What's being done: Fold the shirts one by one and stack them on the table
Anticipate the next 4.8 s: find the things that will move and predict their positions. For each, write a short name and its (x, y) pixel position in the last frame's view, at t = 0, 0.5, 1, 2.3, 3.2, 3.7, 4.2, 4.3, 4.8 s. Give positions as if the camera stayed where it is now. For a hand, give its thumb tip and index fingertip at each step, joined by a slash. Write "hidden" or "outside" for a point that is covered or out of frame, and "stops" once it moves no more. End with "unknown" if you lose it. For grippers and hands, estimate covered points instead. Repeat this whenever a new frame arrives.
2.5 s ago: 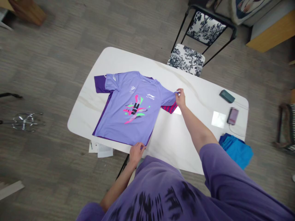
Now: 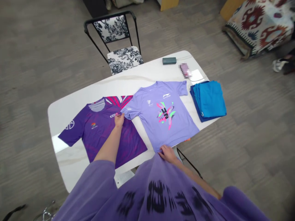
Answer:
lavender T-shirt with colorful print: (164, 114) (163, 114) (163, 114) (172, 108) (166, 109) (166, 109) (166, 107) (167, 107) (169, 109)
right hand: (160, 153)/(161, 151) (158, 156)/(157, 155) (159, 157)/(158, 156) (170, 139)/(170, 137) (161, 89)/(162, 87) (167, 89)/(171, 88) (170, 95)/(171, 95) (169, 95)/(170, 96) (172, 103)/(173, 101)

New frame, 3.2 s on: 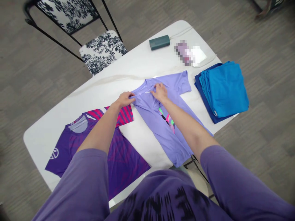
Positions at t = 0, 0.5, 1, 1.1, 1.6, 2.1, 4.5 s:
left hand: (134, 100)/(135, 97) (136, 96)/(133, 95) (136, 90)/(132, 87) (141, 98)/(136, 90) (170, 152)/(162, 133) (147, 114)/(139, 103) (139, 94)/(132, 92)
right hand: (153, 91)/(154, 88) (162, 90)/(167, 86) (168, 98)/(169, 97) (165, 99)/(167, 98) (172, 111)/(172, 107) (176, 163)/(170, 158) (187, 153)/(182, 150)

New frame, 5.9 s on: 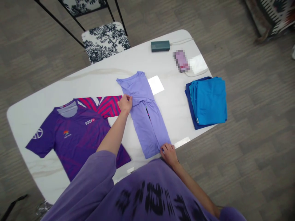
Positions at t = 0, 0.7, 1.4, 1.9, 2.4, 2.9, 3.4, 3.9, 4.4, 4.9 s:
lavender T-shirt with colorful print: (147, 114) (147, 119) (152, 144) (148, 136) (147, 117) (147, 118) (172, 148) (229, 137) (212, 99) (212, 101)
left hand: (132, 97)/(130, 98) (149, 159)/(146, 163) outside/(146, 202) (128, 168)/(127, 162) (131, 108)/(124, 109) (134, 111)/(131, 112) (164, 203)/(157, 187) (262, 142)/(242, 131) (200, 131)/(191, 124) (150, 199)/(144, 198)
right hand: (162, 150)/(161, 150) (171, 149)/(172, 150) (184, 196)/(182, 193) (165, 166)/(165, 157) unknown

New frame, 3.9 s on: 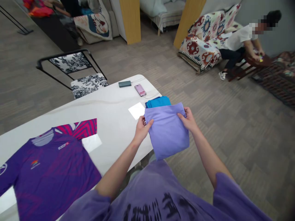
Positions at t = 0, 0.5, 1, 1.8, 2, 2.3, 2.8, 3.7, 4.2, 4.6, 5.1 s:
lavender T-shirt with colorful print: (168, 130) (163, 110) stops
dark purple jersey with pink-striped sleeve: (54, 175) (54, 175) (54, 175) (59, 171) (61, 170) (79, 161) (107, 141) (103, 147) (107, 144) (106, 144) (102, 144)
left hand: (153, 119)/(148, 117) (149, 130)/(143, 126) (105, 195)/(102, 197) (85, 196)/(86, 181) (91, 196)/(92, 179) (106, 184)/(109, 170) (137, 156)/(141, 150) (32, 165)/(30, 166) (44, 150)/(40, 153) (40, 149)/(44, 149) (50, 134)/(48, 135)
right hand: (176, 113)/(179, 109) (162, 111)/(162, 104) (152, 120)/(153, 111) (75, 145)/(78, 137) (82, 142)/(83, 135) (102, 131)/(100, 125) (133, 119)/(130, 114) (107, 175)/(106, 176) (69, 201)/(73, 197) (70, 200)/(72, 197) (77, 197)/(75, 195)

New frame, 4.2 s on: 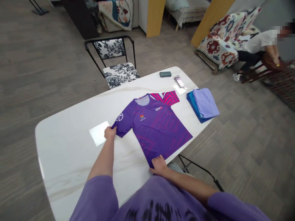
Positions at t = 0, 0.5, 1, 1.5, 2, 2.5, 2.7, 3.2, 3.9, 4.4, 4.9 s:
dark purple jersey with pink-striped sleeve: (158, 128) (157, 128) (159, 127) (166, 120) (164, 117) (161, 116) (161, 116) (159, 116) (159, 115) (159, 115) (161, 118)
left hand: (119, 126)/(115, 128) (118, 124)/(117, 125) (128, 111)/(125, 112) (160, 94)/(157, 95) (153, 126)/(147, 122) (152, 127)/(145, 122) stops
right hand: (151, 170)/(152, 167) (152, 169)/(151, 167) (161, 165)/(159, 164) (180, 151)/(178, 150) (183, 129)/(182, 129) (180, 116)/(180, 117) (179, 116)/(180, 117) (166, 105)/(167, 107) (161, 102)/(162, 102) (160, 98)/(162, 98) (168, 147)/(166, 147)

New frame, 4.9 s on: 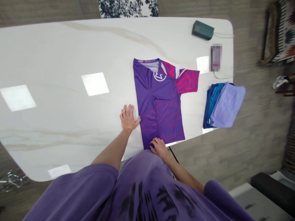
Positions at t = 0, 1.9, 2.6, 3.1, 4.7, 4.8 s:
dark purple jersey with pink-striped sleeve: (160, 104) (158, 111) (159, 112) (161, 104) (168, 170) (169, 173)
left hand: (139, 117)/(133, 106) (157, 80)/(152, 80) (182, 72)/(176, 70) (180, 65)/(178, 61) unknown
right hand: (151, 147)/(150, 146) (174, 151)/(173, 151) (175, 142)/(175, 140) (179, 139)/(178, 140) (205, 214)/(197, 200) (209, 216)/(200, 200)

